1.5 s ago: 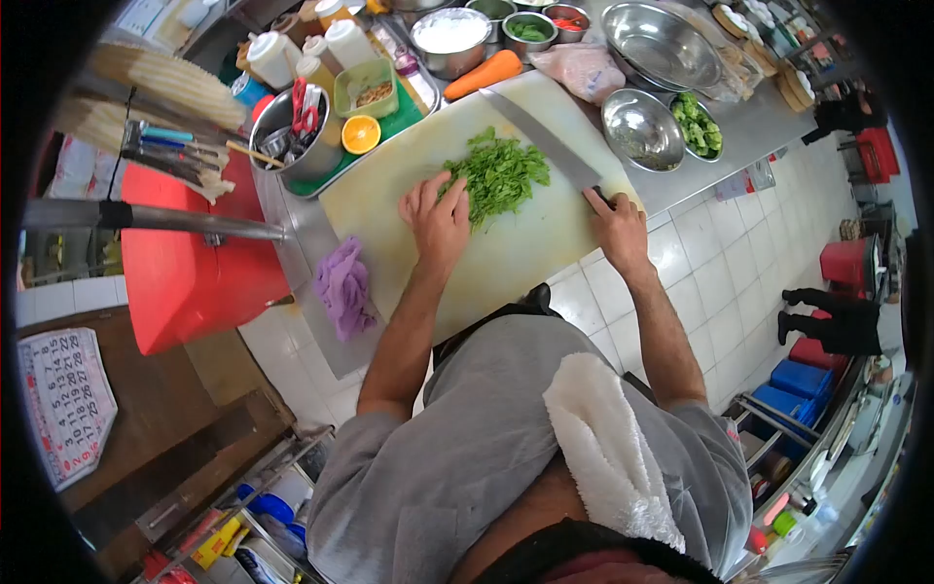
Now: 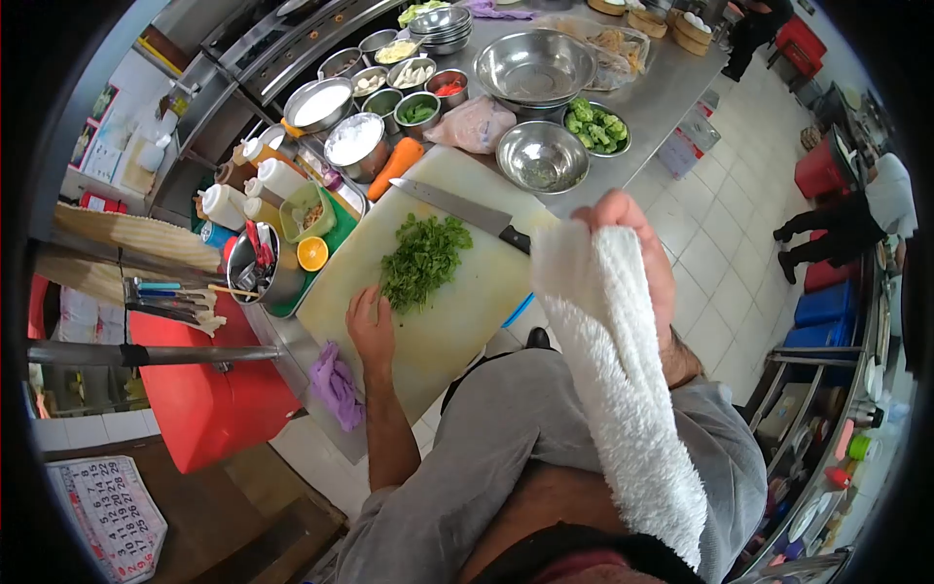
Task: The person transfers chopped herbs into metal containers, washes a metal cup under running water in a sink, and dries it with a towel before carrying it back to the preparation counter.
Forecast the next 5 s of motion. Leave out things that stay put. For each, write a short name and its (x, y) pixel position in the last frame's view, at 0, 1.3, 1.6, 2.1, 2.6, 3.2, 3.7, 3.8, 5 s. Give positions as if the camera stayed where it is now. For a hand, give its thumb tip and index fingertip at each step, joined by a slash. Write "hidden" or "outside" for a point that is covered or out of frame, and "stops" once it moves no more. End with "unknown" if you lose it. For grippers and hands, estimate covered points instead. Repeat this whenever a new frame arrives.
left hand: (381, 301)/(373, 288) (370, 300)/(363, 287) (375, 302)/(369, 287) (378, 301)/(370, 288) (381, 304)/(374, 292) (374, 306)/(367, 295) (359, 304)/(352, 291) (358, 305)/(350, 293) (355, 317)/(347, 308)
right hand: (603, 244)/(596, 234) (655, 533)/(598, 517) (587, 574)/(469, 542) (660, 541)/(578, 513) (693, 530)/(679, 502) (531, 340)/(540, 300) (646, 272)/(615, 198) (647, 260)/(615, 209) outside/(431, 554)

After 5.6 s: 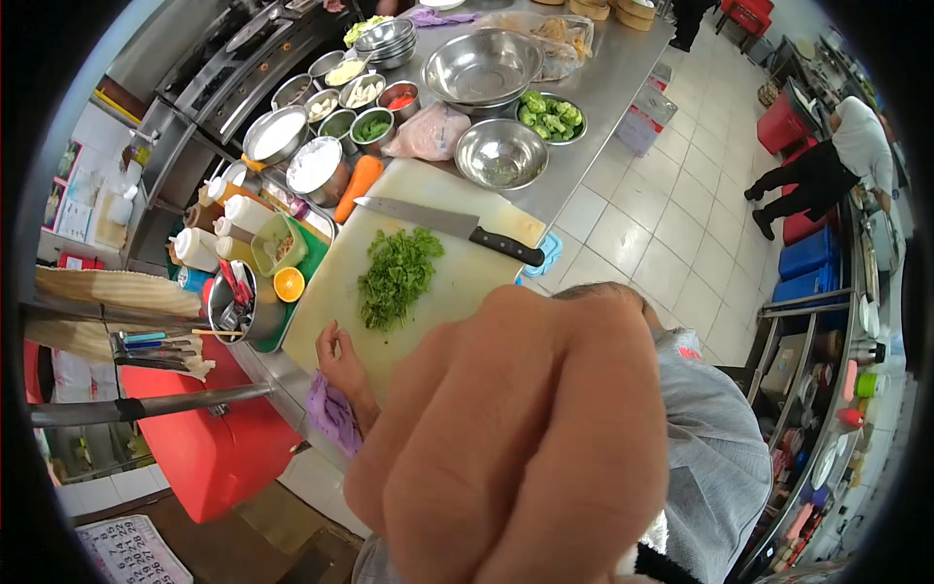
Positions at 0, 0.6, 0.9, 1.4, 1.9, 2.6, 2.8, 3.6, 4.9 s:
black-handled chef's knife: (454, 225) (454, 225) (454, 225) (454, 225) (454, 225) (454, 225) (454, 225) (451, 252) (452, 228)
large perforated steel colander: (482, 67) (482, 67) (482, 67) (482, 67) (482, 67) (482, 67) (482, 67) (482, 67) (496, 105)
left hand: (341, 334)/(333, 324) (344, 338)/(337, 329) (343, 336)/(334, 328) (340, 340)/(331, 332) (339, 332)/(331, 325) (373, 329)/(342, 309) (381, 321)/(350, 298) (383, 290)/(347, 280) (390, 312)/(359, 317)
right hand: outside/(478, 546) outside/(463, 563) outside/(438, 539) (429, 565)/(411, 501) (428, 406)/(457, 416) (482, 281)/(470, 241) (495, 266)/(481, 229) (512, 291)/(490, 262) (549, 149)/(548, 137)

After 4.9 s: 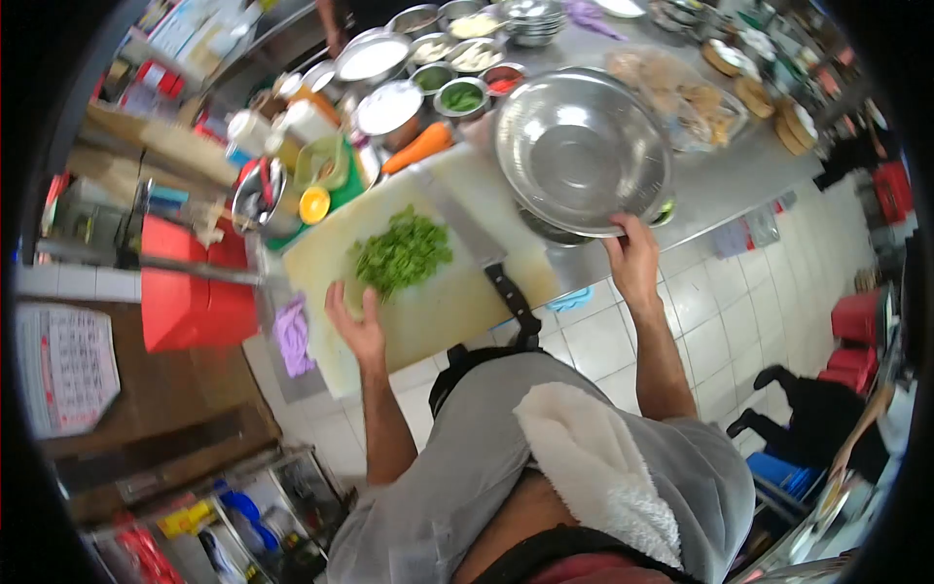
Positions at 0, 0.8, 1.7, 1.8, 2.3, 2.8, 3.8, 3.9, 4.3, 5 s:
black-handled chef's knife: (480, 245) (480, 245) (480, 245) (480, 245) (488, 253) (450, 285) (579, 236) (599, 240) (609, 251) (481, 270)
pile of chopped green herbs: (403, 251) (403, 251) (403, 251) (403, 251) (403, 251) (409, 244) (545, 163) (566, 202) (537, 202) (537, 202)
large perforated steel colander: (582, 152) (571, 191) stops
left hand: (369, 293)/(342, 282) (353, 262)/(341, 246) (359, 254)/(347, 242) (363, 253)/(347, 239) (332, 260)/(315, 248) (402, 241)/(378, 230) (548, 170)/(532, 140) (559, 182)/(552, 151) (560, 221)/(598, 190) (364, 245)/(378, 222)
right hand: (604, 231)/(611, 218) (486, 281)/(512, 233) (485, 315)/(498, 271) (492, 314)/(496, 267) (505, 314)/(503, 277) (469, 349)/(471, 313) (559, 341)/(591, 302) (574, 338)/(607, 302) (586, 342)/(609, 306) (510, 340)/(504, 301)

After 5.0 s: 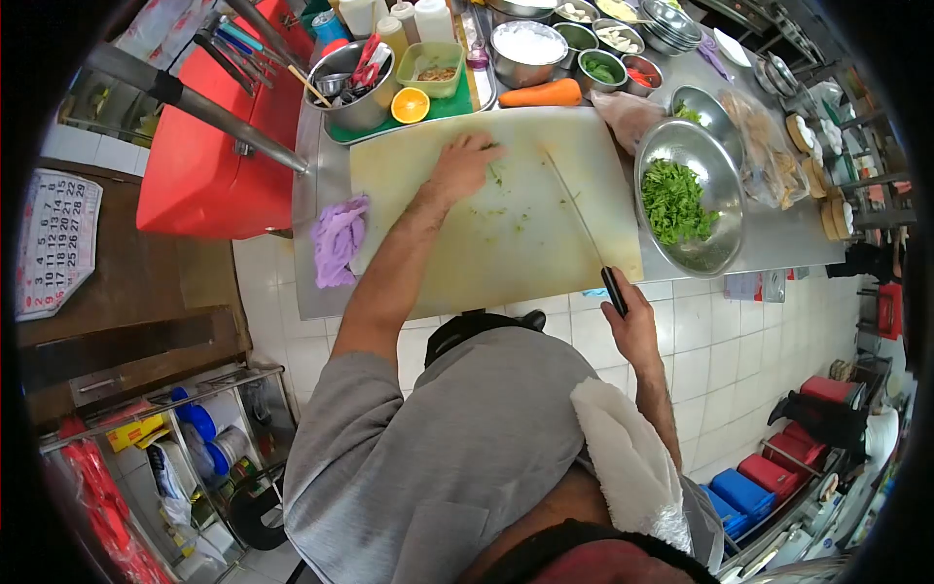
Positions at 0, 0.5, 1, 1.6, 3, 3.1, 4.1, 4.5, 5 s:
black-handled chef's knife: (587, 234) (574, 263) (570, 263) (573, 284) (699, 293) (701, 297) (589, 232) (585, 215) (585, 215)
pile of chopped green herbs: (676, 201) (676, 201) (676, 201) (676, 201) (676, 201) (676, 201) (676, 201) (676, 201) (726, 197)
large perforated steel colander: (689, 197) (689, 197) (689, 197) (689, 197) (689, 197) (689, 197) (689, 197) (689, 197) (726, 190)
left hand: (472, 165)/(496, 147) (467, 208)/(472, 188) (449, 182)/(457, 161) (474, 206)/(485, 197) (676, 234)/(731, 246) (679, 231)/(730, 241) (447, 199)/(446, 187) (382, 207)/(361, 187) (341, 222)/(322, 208)
right hand: (607, 310)/(616, 271) (602, 345)/(608, 308) (610, 338)/(611, 301) (599, 352)/(604, 320) (689, 369)/(705, 339) (690, 374)/(705, 344) (605, 308)/(611, 276) (700, 274)/(695, 274) (734, 257)/(729, 251)

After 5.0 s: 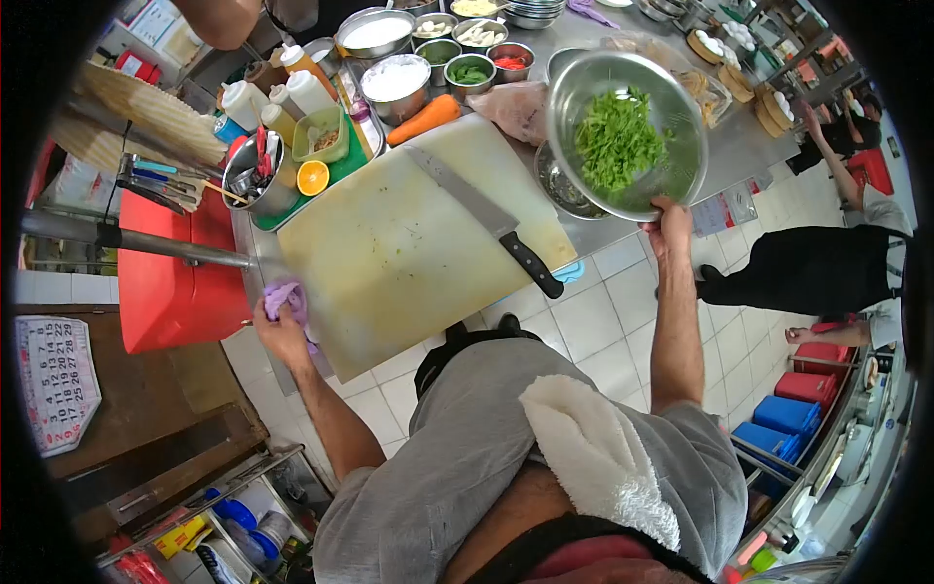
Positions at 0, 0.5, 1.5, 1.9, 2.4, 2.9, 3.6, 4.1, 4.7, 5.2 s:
pile of chopped green herbs: (619, 142) (587, 150) (429, 237) (384, 254) (386, 272) (549, 166) (573, 146) stops
large perforated steel colander: (626, 134) (595, 142) (414, 226) (389, 242) (383, 248) (569, 159) (578, 142) stops
purple cleaning cloth: (287, 308) (327, 294) (314, 311) (314, 311) (314, 311) (319, 288) (348, 283) (347, 283) (343, 278) (336, 279)
small metal cup of herbs: (438, 55) (438, 55) (438, 55) (438, 55) (438, 55) (438, 55) (438, 55) (435, 52) (437, 29) (326, 171)
left hand: (282, 302)/(264, 295) (382, 268)/(352, 239) (409, 246)/(401, 235) (422, 275)/(424, 258) (355, 284)/(362, 265) (349, 260)/(339, 228) (337, 281)/(323, 264) (336, 277)/(324, 264) (335, 277)/(322, 264) (336, 284)/(326, 273)
right hand: (655, 197)/(649, 193) (628, 197)/(624, 196) (495, 248)/(485, 232) (463, 264)/(455, 247) (431, 299)/(434, 280) (574, 226)/(574, 221) (429, 57)/(429, 52) (435, 65)/(434, 68) (430, 33)/(434, 32) (349, 200)/(338, 194)

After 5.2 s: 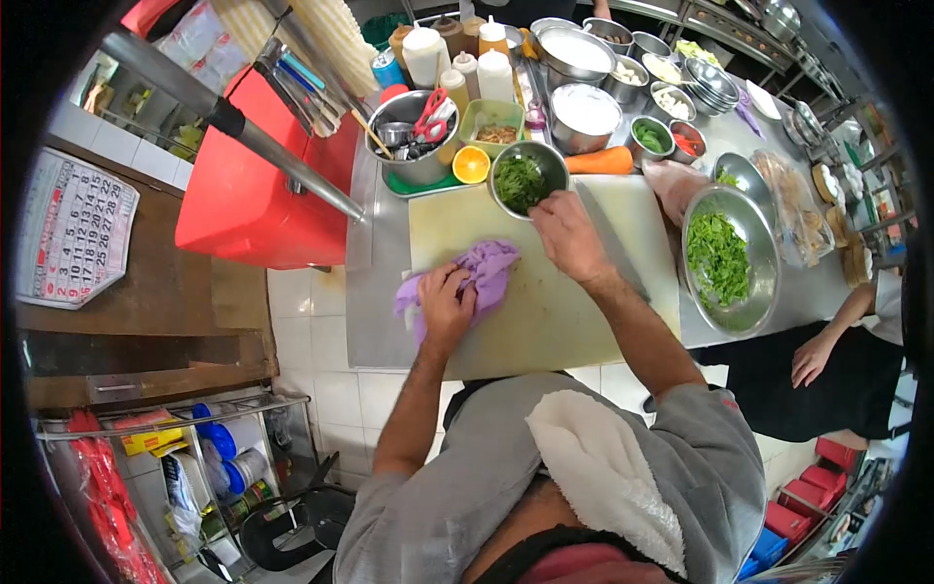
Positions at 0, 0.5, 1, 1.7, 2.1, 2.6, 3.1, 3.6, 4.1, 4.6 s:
small metal cup of herbs: (528, 180) (467, 260) (452, 287) (444, 296) (457, 276) (467, 308) (455, 314) (529, 274) (451, 317) (532, 263)
small shallow steel bowl: (712, 80) (712, 80) (712, 80) (712, 80) (712, 80) (712, 80) (710, 77) (710, 80) (709, 79) (719, 44)
left hand: (470, 287)/(466, 273) (406, 249)/(444, 236) (399, 276)/(432, 260) (409, 284)/(443, 274) (420, 276)/(444, 255) (424, 320)/(442, 291) (414, 315)/(436, 293) (486, 267)/(517, 249) (420, 319)/(437, 292) (492, 251)/(517, 238)
right hand: (541, 221)/(536, 211) (491, 299)/(482, 292) (426, 294)/(427, 278) (444, 331)/(436, 322) (621, 117)/(619, 110) (702, 88)/(699, 77) (703, 82)/(698, 76) (702, 78)/(696, 70) (704, 78)/(694, 66) (730, 33)/(730, 29)

